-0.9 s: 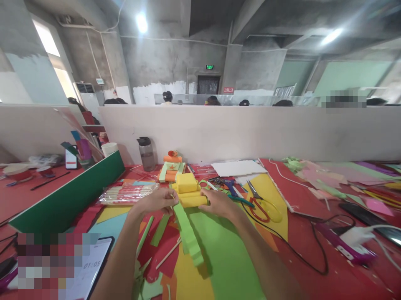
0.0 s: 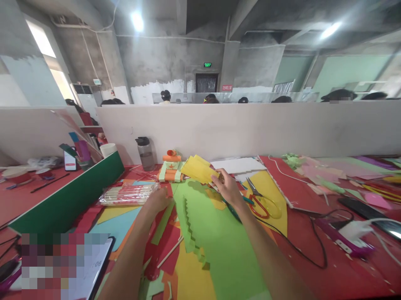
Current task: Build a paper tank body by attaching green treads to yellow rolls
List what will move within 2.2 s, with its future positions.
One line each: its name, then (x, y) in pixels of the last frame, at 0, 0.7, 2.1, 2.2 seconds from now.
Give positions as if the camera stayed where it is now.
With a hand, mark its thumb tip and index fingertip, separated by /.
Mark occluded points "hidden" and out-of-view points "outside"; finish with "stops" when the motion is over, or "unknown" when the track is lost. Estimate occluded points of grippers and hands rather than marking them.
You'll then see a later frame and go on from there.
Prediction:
yellow paper-roll tank body: (199, 170) (195, 183) (199, 188) (199, 188)
flat green paper strip: (163, 223) hidden (173, 176) (173, 176)
right hand: (213, 176)/(212, 173) (208, 191)/(208, 184) (222, 191)/(226, 188) (223, 193)/(227, 189)

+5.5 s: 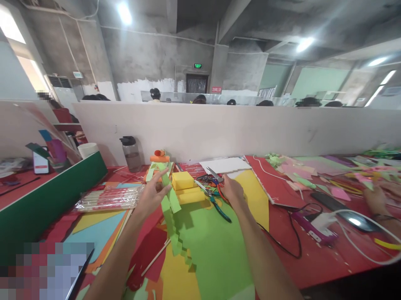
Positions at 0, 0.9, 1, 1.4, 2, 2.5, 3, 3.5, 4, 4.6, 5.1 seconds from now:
flat green paper strip: hidden hidden (168, 185) (167, 184) (166, 181) (162, 179) stops
flat green paper strip: hidden hidden (170, 188) (169, 186) (167, 183) (163, 179) stops
scissors with red and yellow handles: (221, 185) (219, 185) (219, 184) (221, 183) (208, 185) (190, 200) (188, 199) (187, 200) (187, 200) (184, 201) (183, 200)
right hand: (223, 185)/(223, 179) (223, 185)/(222, 179) (223, 185)/(222, 179) (219, 183)/(220, 179) (205, 184)/(197, 185) (185, 203)/(179, 199) (183, 199)/(179, 199) (183, 199)/(179, 200) (183, 199)/(179, 202) (180, 202)/(178, 205) (179, 201)/(177, 205)

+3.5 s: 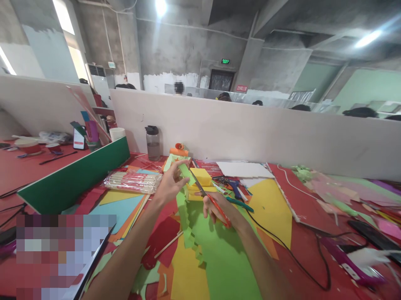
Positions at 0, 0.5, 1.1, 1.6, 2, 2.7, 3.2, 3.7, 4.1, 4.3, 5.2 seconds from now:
left hand: (191, 178)/(190, 162) (192, 179)/(191, 163) (192, 179)/(190, 162) (188, 173)/(185, 158) (189, 175)/(182, 156) (188, 177)/(186, 157) (186, 174)/(183, 158) (189, 176)/(186, 159) (185, 172)/(184, 158) (182, 169)/(183, 158) (184, 173)/(182, 158)
right hand: (203, 195)/(195, 196) (202, 195)/(195, 197) (199, 198)/(195, 200) (199, 197)/(194, 200) (198, 197)/(193, 201) (200, 199)/(196, 205) stops

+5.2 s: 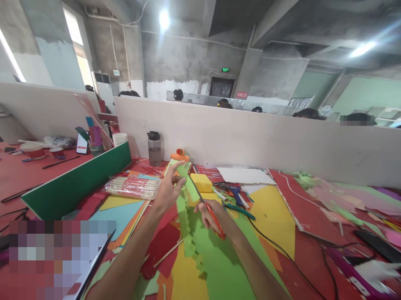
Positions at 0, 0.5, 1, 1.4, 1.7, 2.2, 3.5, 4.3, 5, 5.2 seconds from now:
flat green paper strip: (189, 183) (191, 185) (194, 187) stops
flat green paper strip: (190, 185) (193, 187) (195, 189) stops
scissors with red and yellow handles: (206, 206) (209, 206) (210, 205) (210, 202) (210, 203) (210, 202) (271, 211) (281, 218) stops
left hand: (186, 179)/(183, 163) (188, 178)/(187, 169) (193, 182)/(191, 170) (194, 183)/(191, 167) (194, 183)/(191, 167) (194, 182)/(187, 164) stops
right hand: (198, 202)/(194, 211) (201, 204)/(194, 211) (203, 200)/(197, 213) (202, 199)/(198, 212) (201, 200)/(198, 212) (203, 199)/(198, 210) (272, 215)/(264, 208) (241, 199)/(241, 195) (236, 189)/(234, 188) (215, 207)/(208, 199)

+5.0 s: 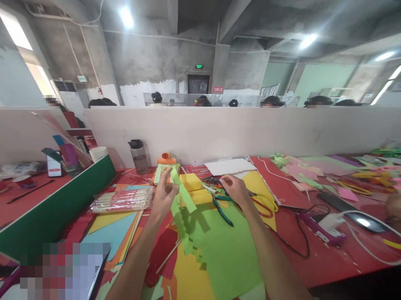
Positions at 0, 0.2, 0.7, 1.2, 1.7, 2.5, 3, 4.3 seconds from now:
flat green paper strip: (184, 192) (183, 190) (182, 185) (188, 186) (181, 182) (182, 183) (200, 191) (195, 217)
flat green paper strip: (185, 194) (185, 192) (184, 187) (190, 188) (183, 183) (184, 184) (200, 191) (198, 239)
left hand: (179, 184)/(172, 167) (180, 184)/(172, 168) (180, 183)/(171, 168) (184, 188)/(189, 184) (183, 186)/(184, 186) (184, 187)/(184, 188) (195, 200)/(190, 208) (193, 191)/(194, 190)
right hand: (221, 181)/(220, 181) (204, 203)/(197, 196) (193, 199)/(190, 202) (200, 196)/(196, 197) (229, 187)/(230, 186) (227, 187)/(226, 185) (205, 185)/(205, 183) (196, 194)/(194, 191)

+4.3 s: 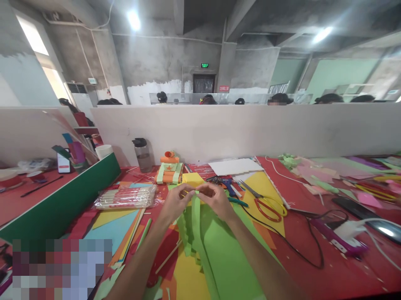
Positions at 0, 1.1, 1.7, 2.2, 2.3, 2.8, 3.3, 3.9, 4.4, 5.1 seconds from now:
pleated green paper strip: (187, 240) (187, 240) (187, 240) (187, 240) (187, 240) (187, 240) (184, 233) (171, 223) (169, 238) (169, 238)
flat green paper strip: (196, 218) (196, 218) (197, 217) (183, 220) (180, 218) (179, 211) (178, 203) (175, 202) (172, 192) (172, 192)
flat green paper strip: (199, 242) (201, 242) (203, 242) (199, 237) (202, 231) (203, 228) (201, 225) (199, 224) (203, 227) (207, 235)
left hand: (195, 191)/(197, 190) (196, 193)/(197, 192) (196, 193)/(195, 197) (192, 192)/(190, 198) (184, 188)/(184, 189) (184, 206)/(186, 189) (178, 202)/(180, 185) (166, 194)/(170, 191) (195, 193)/(196, 194) (196, 192)/(196, 191)
right hand: (198, 194)/(196, 191) (198, 192)/(196, 191) (197, 193)/(196, 195) (199, 192)/(199, 196) (202, 190)/(202, 194) (197, 200)/(194, 202) (196, 199)/(195, 203) (196, 197)/(195, 201) (197, 193)/(197, 196) (199, 191)/(197, 189)

